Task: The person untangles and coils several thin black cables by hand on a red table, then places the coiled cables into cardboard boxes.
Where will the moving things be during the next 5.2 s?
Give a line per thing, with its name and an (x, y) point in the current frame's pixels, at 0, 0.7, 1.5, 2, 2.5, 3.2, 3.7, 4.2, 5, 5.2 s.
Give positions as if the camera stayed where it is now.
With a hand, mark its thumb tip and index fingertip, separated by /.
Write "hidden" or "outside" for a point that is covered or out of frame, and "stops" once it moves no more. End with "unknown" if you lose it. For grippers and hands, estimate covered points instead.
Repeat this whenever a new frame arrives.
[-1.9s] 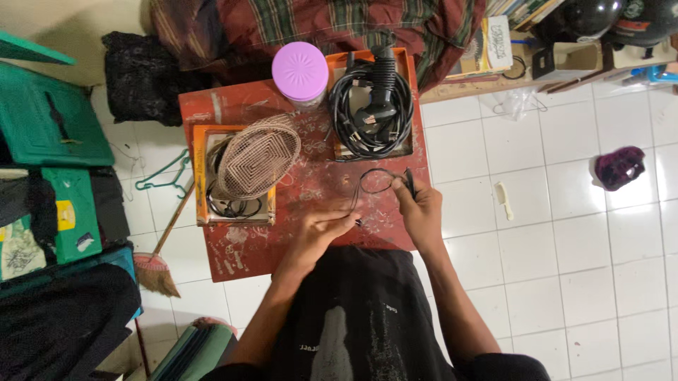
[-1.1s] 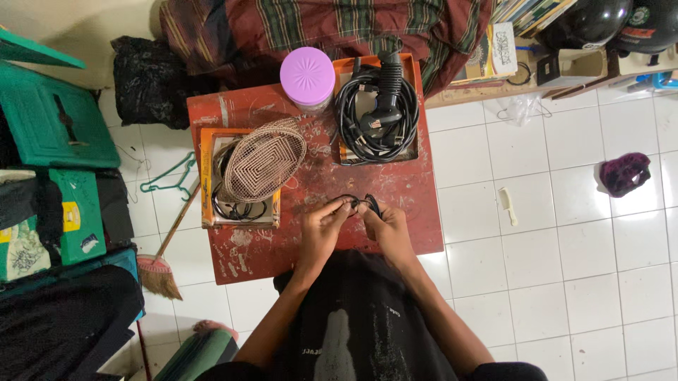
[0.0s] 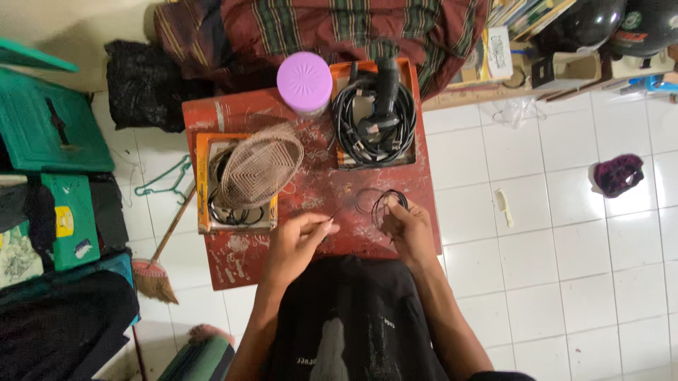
thin black earphone cable: (386, 206) (351, 214) (375, 202) (370, 197) (364, 219) (379, 214) (375, 213) (374, 208) stops
brown woven cap: (261, 166) (261, 166) (261, 166) (261, 166) (261, 166) (271, 134) (266, 136) (241, 124) (222, 100) (224, 107)
left hand: (329, 226)/(332, 222) (331, 207)/(339, 201) (338, 242)/(344, 251) (298, 216)/(305, 220) (299, 217)/(293, 192) (188, 132)/(161, 120) (254, 148)/(228, 152) (230, 150)/(232, 149) (227, 129)/(218, 134) (231, 131)/(225, 125)
right hand: (393, 198)/(402, 219) (355, 214)/(358, 228) (379, 204)/(383, 220) (373, 203)/(366, 208) (367, 219)/(372, 234) (373, 218)/(385, 236) (370, 219)/(374, 234) (370, 213)/(376, 229) (369, 212)/(372, 225) (369, 210)/(370, 222)

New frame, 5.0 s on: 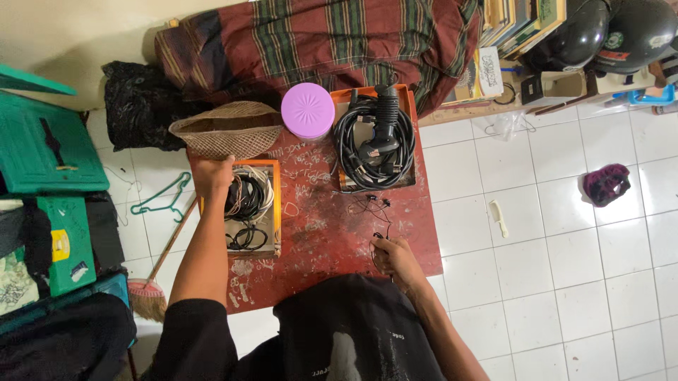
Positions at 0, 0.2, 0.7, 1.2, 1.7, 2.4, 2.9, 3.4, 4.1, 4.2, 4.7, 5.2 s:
thin black earphone cable: (379, 234) (379, 232) (374, 226) (376, 229) (377, 232) (374, 271) (375, 262) (367, 262) (360, 284) (368, 281) (345, 237) (306, 225)
orange cardboard box of thin coiled cables: (243, 208) (243, 209) (250, 225) stops
left hand: (230, 157)/(221, 162) (234, 158)/(228, 152) (246, 175)/(239, 165) (243, 181)/(237, 174) (245, 192)/(238, 169) (366, 269)/(388, 235) (363, 247)/(364, 256) (351, 247)/(356, 268) (348, 252)/(356, 290) (353, 255)/(359, 284) (319, 218)/(324, 236) (307, 220)/(330, 203)
right hand: (375, 240)/(379, 252) (376, 237)/(378, 249) (372, 231)/(373, 243) (371, 234)/(379, 247) (372, 238)/(374, 253) (371, 274)/(387, 293) (393, 249)/(398, 272) (377, 243)/(375, 262) (363, 265)/(351, 263) (366, 254)/(360, 243) (354, 256)/(333, 242) (405, 256)/(399, 251)

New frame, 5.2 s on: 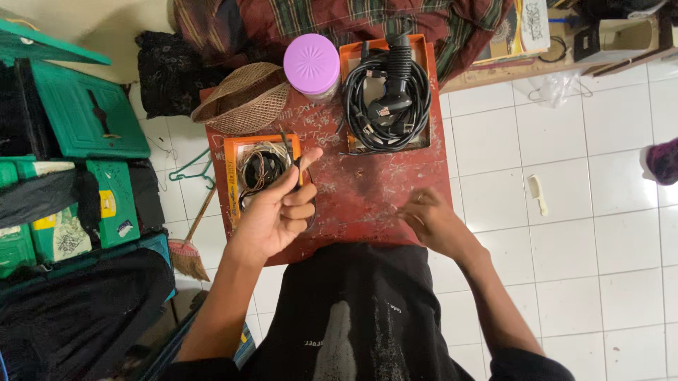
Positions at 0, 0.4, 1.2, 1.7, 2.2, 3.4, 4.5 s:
thin black earphone cable: (298, 178) (341, 206) (326, 207) (307, 200) (302, 196) (320, 221) (345, 206)
left hand: (292, 169)/(319, 154) (320, 179)/(325, 188) (308, 185)/(315, 191) (285, 174)/(298, 177) (274, 174)/(291, 172) (299, 200)/(310, 202) (339, 208)/(349, 218)
right hand: (402, 219)/(397, 214) (417, 181)/(409, 186) (429, 187)/(420, 184) (398, 203)/(394, 196) (322, 202)/(295, 221) (415, 200)/(395, 206) (346, 216)/(352, 212)

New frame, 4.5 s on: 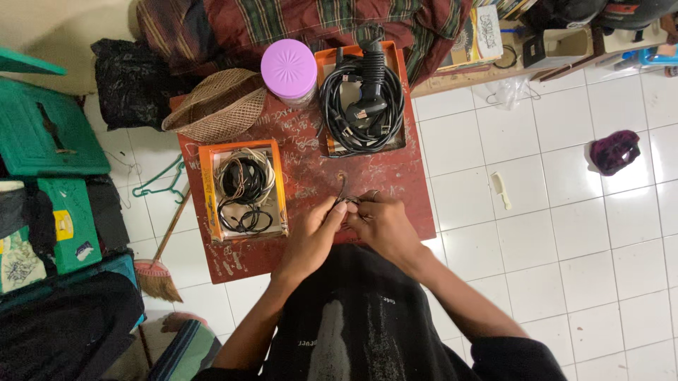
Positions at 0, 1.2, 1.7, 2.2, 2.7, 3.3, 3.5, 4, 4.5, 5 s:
thin black earphone cable: (346, 203) (326, 212) (338, 216) (339, 218) (336, 214) (332, 220) (332, 220) (350, 230) (353, 227) (358, 232)
left hand: (341, 206)/(350, 215) (299, 194)/(319, 197) (310, 196)/(325, 196) (322, 200)/(342, 202) (322, 203)/(342, 205) (312, 202)/(333, 200) (307, 204)/(328, 203) (328, 211)/(346, 209) (329, 212)/(346, 210) (341, 214)/(364, 216)
right hand: (349, 213)/(354, 209) (401, 179)/(405, 173) (366, 207)/(365, 195) (346, 213)/(352, 206) (343, 212)/(331, 201) (365, 188)/(353, 184) (406, 163)/(400, 153) (380, 176)/(369, 174) (389, 173)/(372, 173) (378, 234)/(378, 233)

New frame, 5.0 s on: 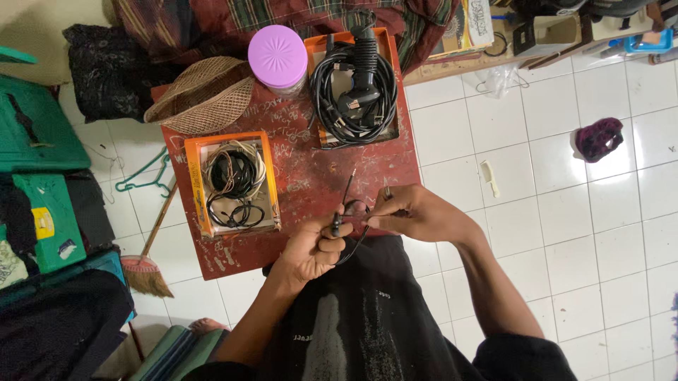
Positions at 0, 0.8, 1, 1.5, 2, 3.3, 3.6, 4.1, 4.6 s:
thin black earphone cable: (353, 224) (352, 205) (356, 201) (352, 217) (352, 229) (354, 231) (341, 222) (339, 223) (348, 211)
left hand: (335, 207)/(358, 207) (342, 202)/(353, 208) (343, 194)/(349, 203) (338, 199)/(345, 207) (336, 213)/(343, 220) (334, 215)/(331, 224) (330, 211)/(337, 219) (325, 194)/(331, 209) (328, 195)/(333, 212)
right hand: (373, 226)/(373, 225) (358, 199)/(367, 201) (359, 194)/(360, 193) (360, 184)/(356, 192) (381, 144)/(375, 152) (344, 151)/(327, 158) (348, 254)/(334, 248) (351, 252)/(332, 234) (358, 215)/(348, 204)

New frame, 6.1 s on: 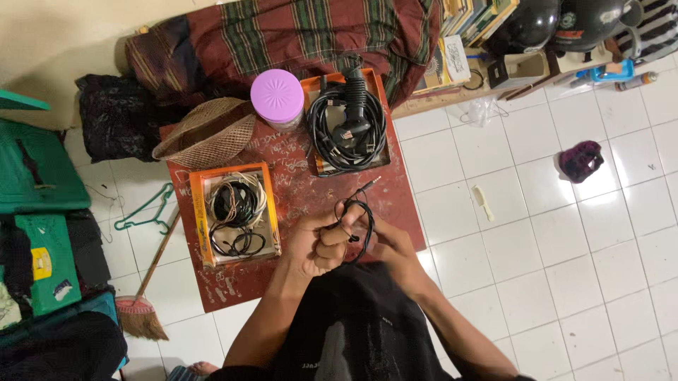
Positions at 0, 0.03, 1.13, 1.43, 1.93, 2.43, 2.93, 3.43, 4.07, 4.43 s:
thin black earphone cable: (358, 225) (359, 224) (360, 210) (359, 209) (363, 208) (374, 200) (394, 199) (349, 192) (343, 200) (352, 197)
left hand: (335, 204)/(341, 223) (335, 203)/(341, 222) (345, 198)/(357, 195) (337, 192)/(345, 175) (310, 181)/(300, 167) (316, 192)/(324, 179) (346, 216)/(351, 229) (341, 197)/(348, 197) (327, 202)/(319, 196) (312, 174)/(343, 171)
right hand: (371, 246)/(355, 219) (371, 247)/(354, 222) (373, 210)/(372, 203) (377, 203)/(373, 219) (393, 200)/(382, 211) (404, 187)/(393, 199) (426, 180)/(418, 194) (369, 187)/(362, 198) (366, 196)/(357, 206) (380, 195)/(370, 202)

